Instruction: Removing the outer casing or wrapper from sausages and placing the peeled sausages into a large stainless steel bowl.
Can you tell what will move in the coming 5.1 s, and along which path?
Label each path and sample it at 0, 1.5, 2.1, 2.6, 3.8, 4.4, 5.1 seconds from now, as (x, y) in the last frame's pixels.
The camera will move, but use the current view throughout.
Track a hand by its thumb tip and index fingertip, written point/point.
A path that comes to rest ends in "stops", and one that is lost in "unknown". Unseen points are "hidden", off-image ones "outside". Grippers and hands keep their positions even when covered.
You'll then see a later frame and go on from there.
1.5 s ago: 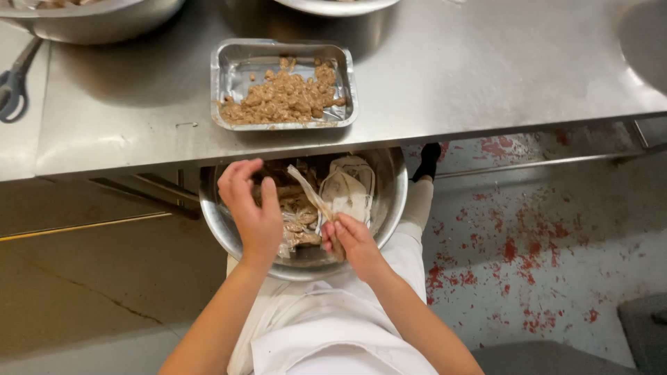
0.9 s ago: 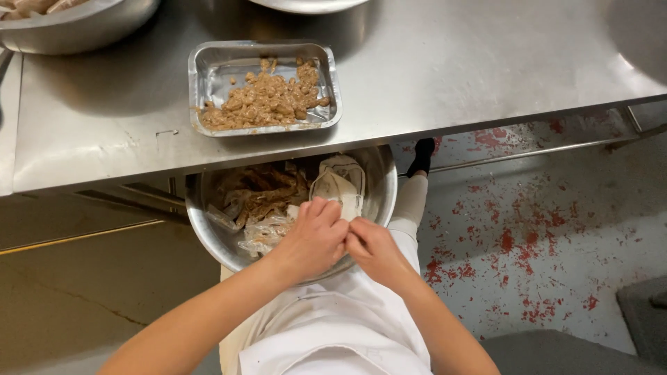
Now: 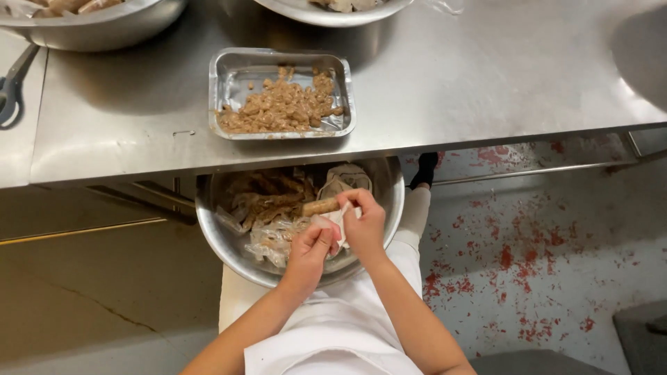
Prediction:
white cloth: (345, 181) (345, 181) (345, 181) (345, 181) (360, 211) (348, 196) (348, 196)
sausage in clear wrapper: (321, 206) (341, 235) (332, 242) (330, 248) (357, 228) hidden hidden
left hand: (332, 225)/(343, 240) (337, 244)/(330, 245) (326, 245)/(332, 234) (326, 249)/(325, 245) (358, 209)/(358, 208) (293, 194)/(296, 188) (335, 193)/(341, 197)
right hand: (342, 197)/(339, 200) (344, 230)/(341, 230) (338, 235)/(335, 234) (331, 247)/(334, 239) (363, 232)/(357, 229) (326, 261)/(333, 241) (343, 220)/(331, 217)

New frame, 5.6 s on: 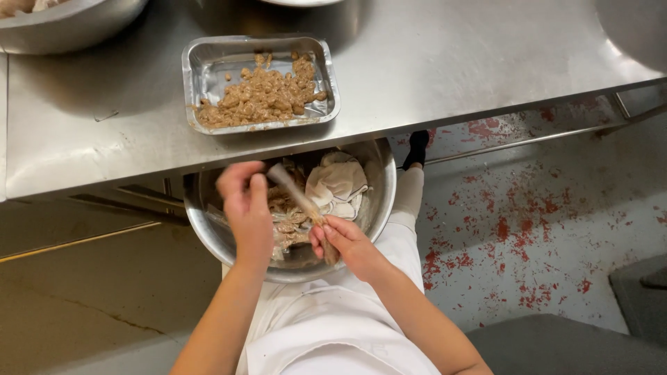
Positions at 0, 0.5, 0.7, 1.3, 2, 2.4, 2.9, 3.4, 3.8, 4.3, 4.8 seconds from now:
sausage in clear wrapper: (327, 244) (329, 234) (363, 223) (309, 220) (294, 239) (320, 196) (321, 208) (326, 217) (321, 219) (321, 230) (328, 234)
left hand: (260, 176)/(260, 166) (324, 235)/(320, 229) (323, 205)/(323, 203) (312, 217)/(315, 212) (104, 131)/(68, 108) (166, 169)/(158, 158) (306, 205)/(325, 203) (157, 134)/(153, 133) (263, 172)/(268, 170) (328, 234)/(327, 221) (328, 237)/(325, 235)
right hand: (324, 226)/(318, 239) (327, 233)/(326, 239) (354, 221)/(349, 227) (315, 213)/(314, 216) (311, 223)/(306, 223) (342, 185)/(337, 185) (333, 196)/(328, 197) (342, 202)/(338, 203) (337, 208)/(334, 210) (329, 223)/(329, 221) (329, 236)/(334, 228)

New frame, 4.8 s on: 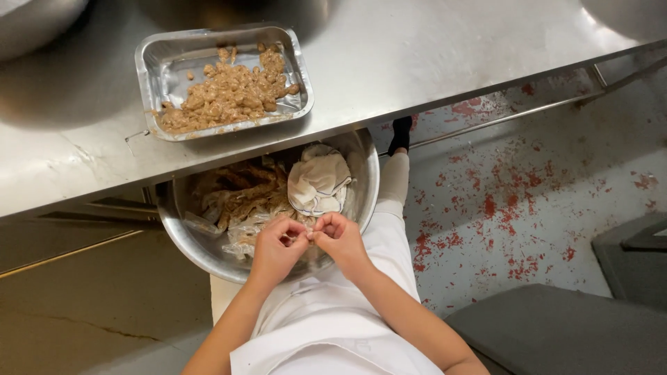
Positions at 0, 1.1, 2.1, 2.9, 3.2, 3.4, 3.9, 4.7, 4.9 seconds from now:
white cloth: (319, 180) (336, 191) (295, 195) stops
sausage in clear wrapper: (311, 233) (341, 216) hidden hidden hidden hidden hidden hidden hidden
sausage in clear wrapper: hidden hidden hidden (297, 255) (310, 245) (310, 240) (371, 217) (282, 216) (285, 235)
left hand: (310, 237)/(307, 234) (337, 201)/(341, 190) (165, 164)/(162, 143) (259, 186)/(272, 203) (249, 210)/(251, 189) (297, 235)/(306, 214) (282, 168)/(276, 175) (291, 222)/(297, 215) (278, 212)/(286, 220)
right hand: (311, 235)/(316, 226) (343, 209)/(342, 216) (315, 223)/(309, 229) (291, 231)/(287, 241) (302, 226)/(300, 243) (298, 228)/(286, 234) (364, 218)/(358, 229) (300, 195)/(296, 201) (295, 219)/(293, 221)

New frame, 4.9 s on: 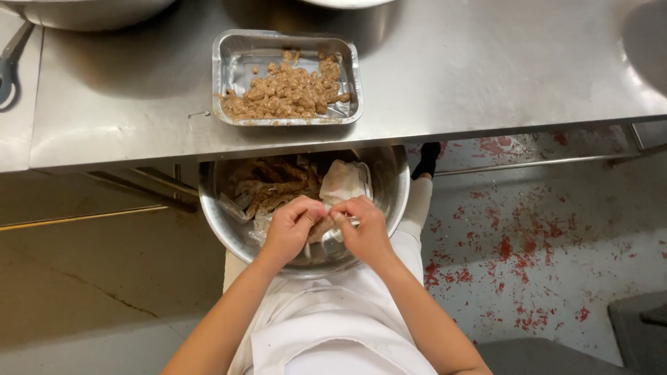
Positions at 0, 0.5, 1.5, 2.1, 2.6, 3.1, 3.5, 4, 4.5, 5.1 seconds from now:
white cloth: (345, 182) (345, 182) (357, 188) (371, 189) (346, 184) stops
sausage in clear wrapper: (321, 227) (327, 233) (376, 230) (384, 198) hidden hidden hidden hidden hidden hidden
sausage in clear wrapper: hidden hidden hidden hidden hidden hidden hidden (332, 211) (341, 245) (340, 214)
left hand: (319, 205)/(324, 213) (325, 227)/(327, 226) (341, 197)/(341, 194) (378, 175)/(379, 168) (212, 117)/(191, 70) (312, 215)/(317, 189) (305, 211)/(305, 207) (325, 195)/(335, 197) (304, 179)/(315, 181) (332, 207)/(332, 204)
right hand: (332, 214)/(330, 216) (332, 226)/(329, 223) (381, 208)/(371, 208) (386, 198)/(385, 193) (312, 215)/(307, 202) (348, 162)/(334, 168) (364, 194)/(357, 188) (336, 202)/(326, 206) (339, 225)/(334, 234) (339, 209)/(337, 218)

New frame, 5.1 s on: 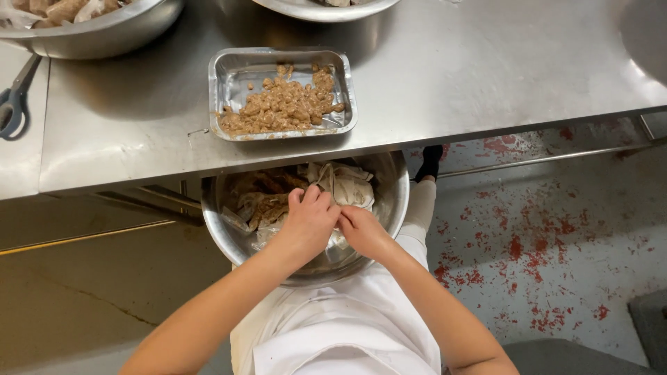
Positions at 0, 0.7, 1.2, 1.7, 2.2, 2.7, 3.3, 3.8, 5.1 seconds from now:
sausage in clear wrapper: (340, 223) (385, 209) (350, 220) (324, 243) (318, 239) (323, 222) (338, 231) (346, 238) (377, 255)
left hand: (331, 216)/(331, 213) (272, 181)/(257, 148) (318, 202)/(314, 185) (316, 215)/(324, 222) (198, 159)/(189, 140) (290, 208)/(305, 207) (186, 130)/(182, 115) (340, 234)/(343, 235) (353, 223)/(353, 216)
right hand: (339, 218)/(337, 227) (387, 204)/(376, 216) (347, 216)/(344, 224) (331, 213)/(328, 217) (334, 224)/(330, 224) (344, 208)/(341, 208) (352, 224)/(347, 225) (346, 237)/(341, 237) (382, 236)/(372, 235)

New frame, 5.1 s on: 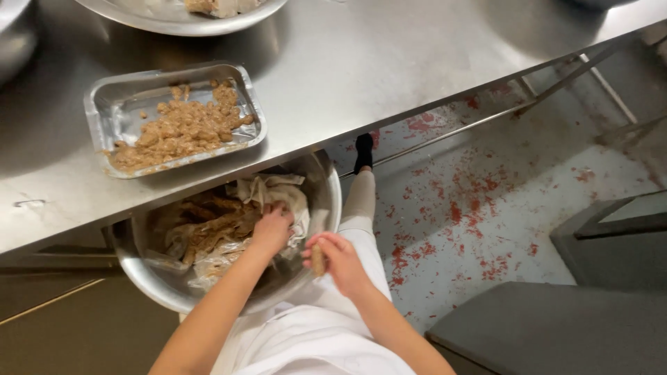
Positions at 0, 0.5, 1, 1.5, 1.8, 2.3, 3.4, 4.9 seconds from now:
white cloth: (281, 203) (293, 238) (286, 244) (266, 226) stops
sausage in clear wrapper: (318, 258) (294, 254) hidden hidden hidden hidden hidden hidden
sausage in clear wrapper: hidden hidden hidden hidden hidden hidden (277, 246) (250, 247)
left hand: (292, 232)/(291, 224) (286, 242)/(292, 238) (281, 232)/(268, 205) (171, 160)/(165, 144) (221, 220)/(221, 212) (217, 217)/(217, 205) (265, 242)/(274, 221) (240, 242)/(249, 249)
right hand: (318, 238)/(309, 239) (301, 248)/(299, 256) (307, 248)/(300, 253) (299, 254)/(295, 238) (284, 267)/(275, 262) (296, 265)/(289, 264) (274, 242)/(271, 255) (250, 255)/(249, 252)

